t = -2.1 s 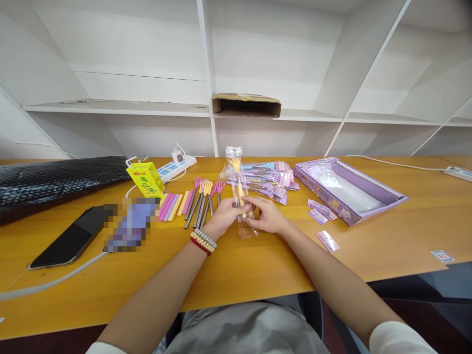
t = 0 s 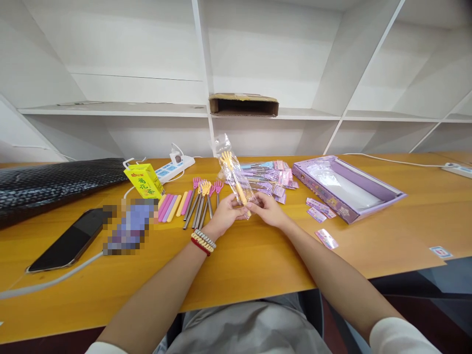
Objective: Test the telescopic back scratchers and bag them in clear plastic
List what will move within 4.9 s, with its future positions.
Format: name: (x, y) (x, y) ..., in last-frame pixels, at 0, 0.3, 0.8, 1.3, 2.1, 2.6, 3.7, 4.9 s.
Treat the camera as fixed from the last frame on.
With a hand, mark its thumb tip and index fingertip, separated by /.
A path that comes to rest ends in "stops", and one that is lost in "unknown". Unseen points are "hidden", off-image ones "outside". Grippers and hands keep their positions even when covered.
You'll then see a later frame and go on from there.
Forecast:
yellow back scratcher in clear bag: (235, 178) (243, 183) (244, 185) (246, 184) (248, 175) (251, 192) (265, 191) (264, 192)
left hand: (252, 210)/(249, 195) (252, 211)/(252, 201) (254, 212)/(252, 202) (252, 209)/(250, 201) (240, 205)/(241, 198) (238, 206)/(236, 212) (242, 197)/(248, 192) (252, 211)/(255, 207)

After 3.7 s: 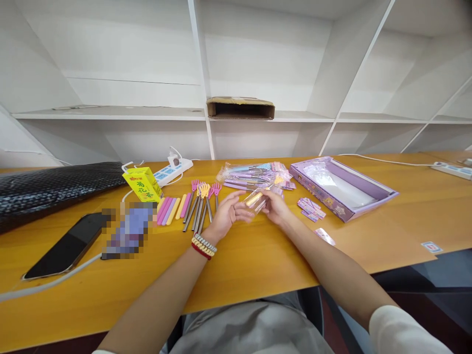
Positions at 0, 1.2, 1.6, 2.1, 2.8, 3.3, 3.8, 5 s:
yellow back scratcher in clear bag: (263, 193) (262, 193) (263, 192) (262, 192) (264, 191) (267, 186) (273, 186) (245, 180)
left hand: (241, 198)/(246, 194) (251, 213)/(253, 208) (252, 210)/(251, 209) (252, 211)/(246, 200) (252, 211)/(251, 196) (252, 207)/(251, 208) (248, 202)/(245, 197) (223, 189)/(222, 188)
right hand: (261, 190)/(262, 194) (259, 190)/(259, 195) (259, 190)/(259, 195) (259, 192)/(257, 197) (260, 192)/(258, 194) (255, 196)/(255, 200) (257, 196)/(254, 196) (301, 201)/(307, 198)

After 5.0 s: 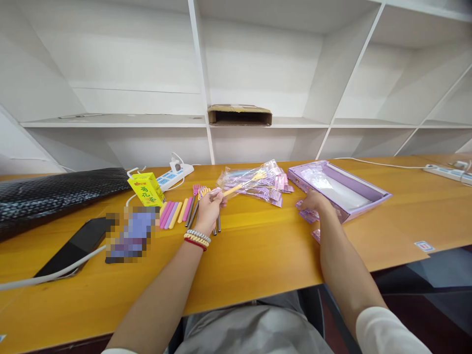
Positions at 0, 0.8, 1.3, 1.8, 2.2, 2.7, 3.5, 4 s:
yellow back scratcher in clear bag: (246, 184) (250, 192) stops
purple label card: (302, 205) (282, 182) (289, 184) (290, 185) (289, 186) (287, 186) (285, 185) (284, 185)
right hand: (300, 204)/(305, 200) (277, 188)/(280, 192) (285, 183)/(292, 182) (286, 184)/(287, 184) (284, 185)/(288, 186) unknown

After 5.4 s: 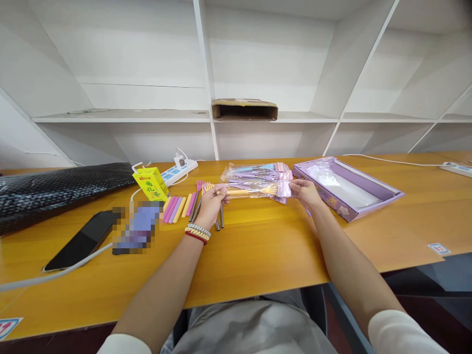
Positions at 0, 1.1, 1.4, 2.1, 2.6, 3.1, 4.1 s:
yellow back scratcher in clear bag: (255, 191) (253, 189) (253, 190) (255, 192) (256, 192) (252, 179) (264, 185)
purple label card: (285, 187) (283, 185) (284, 185) (286, 185) (286, 182) (275, 156) (287, 159)
left hand: (228, 190)/(227, 189) (227, 189)/(226, 188) (227, 189)/(226, 188) (231, 191)/(229, 190) (235, 194)/(232, 195) (234, 192)/(233, 192) (245, 199)/(243, 202)
right hand: (289, 184)/(288, 184) (290, 186)/(288, 182) (285, 189)/(286, 185) (282, 188)/(283, 188) (284, 183)/(287, 183) (265, 195)/(267, 200) (261, 198)/(257, 193)

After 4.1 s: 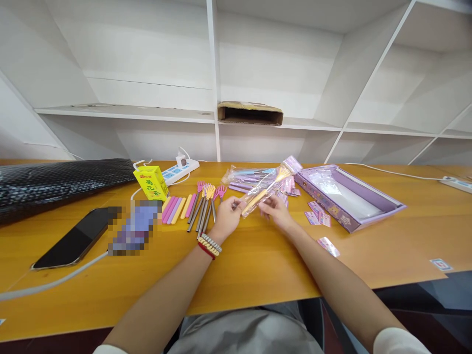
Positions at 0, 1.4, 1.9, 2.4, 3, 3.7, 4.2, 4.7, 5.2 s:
yellow back scratcher in clear bag: (267, 190) (258, 172) (261, 171) (259, 175) stops
purple label card: (292, 165) (279, 170) stops
yellow-claw metal back scratcher: hidden hidden hidden (203, 199) (203, 199) (203, 200) (256, 211) (264, 207) (267, 207)
left hand: (247, 204)/(244, 206) (238, 172)/(233, 170) (240, 172)/(239, 172) (230, 202)/(228, 204) (214, 203)/(208, 205) (206, 203)/(203, 205) (251, 216)/(250, 219) (223, 199)/(222, 199) (192, 198)/(184, 202)
right hand: (263, 203)/(259, 198) (277, 174)/(284, 170) (280, 179)/(285, 172) (275, 198)/(273, 198) (280, 199)/(278, 200) (276, 200)/(274, 201) (256, 214)/(258, 223) (267, 198)/(266, 211) (267, 197)/(270, 209)

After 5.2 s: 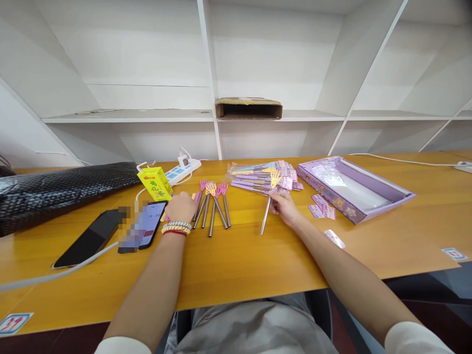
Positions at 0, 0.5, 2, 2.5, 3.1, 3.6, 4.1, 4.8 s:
yellow-claw metal back scratcher: (268, 202) (268, 202) (283, 192) (286, 189) (284, 188) (281, 191) (278, 192) (267, 192)
yellow handle grip: (191, 201) (192, 198) (253, 208) (252, 208) (249, 206) (248, 207) (243, 206) (235, 203)
left hand: (195, 196)/(187, 201) (193, 199)/(186, 201) (249, 211)/(248, 210) (250, 212)/(249, 210) (246, 208)/(249, 203) (249, 208)/(247, 209) (247, 208)/(241, 212) (241, 204)/(232, 210)
right hand: (269, 192)/(272, 203) (267, 194)/(268, 204) (284, 185)/(282, 187) (287, 182)/(290, 186) (285, 183)/(288, 187) (283, 184)/(284, 187) (280, 187)/(284, 190) (295, 180)/(286, 183)

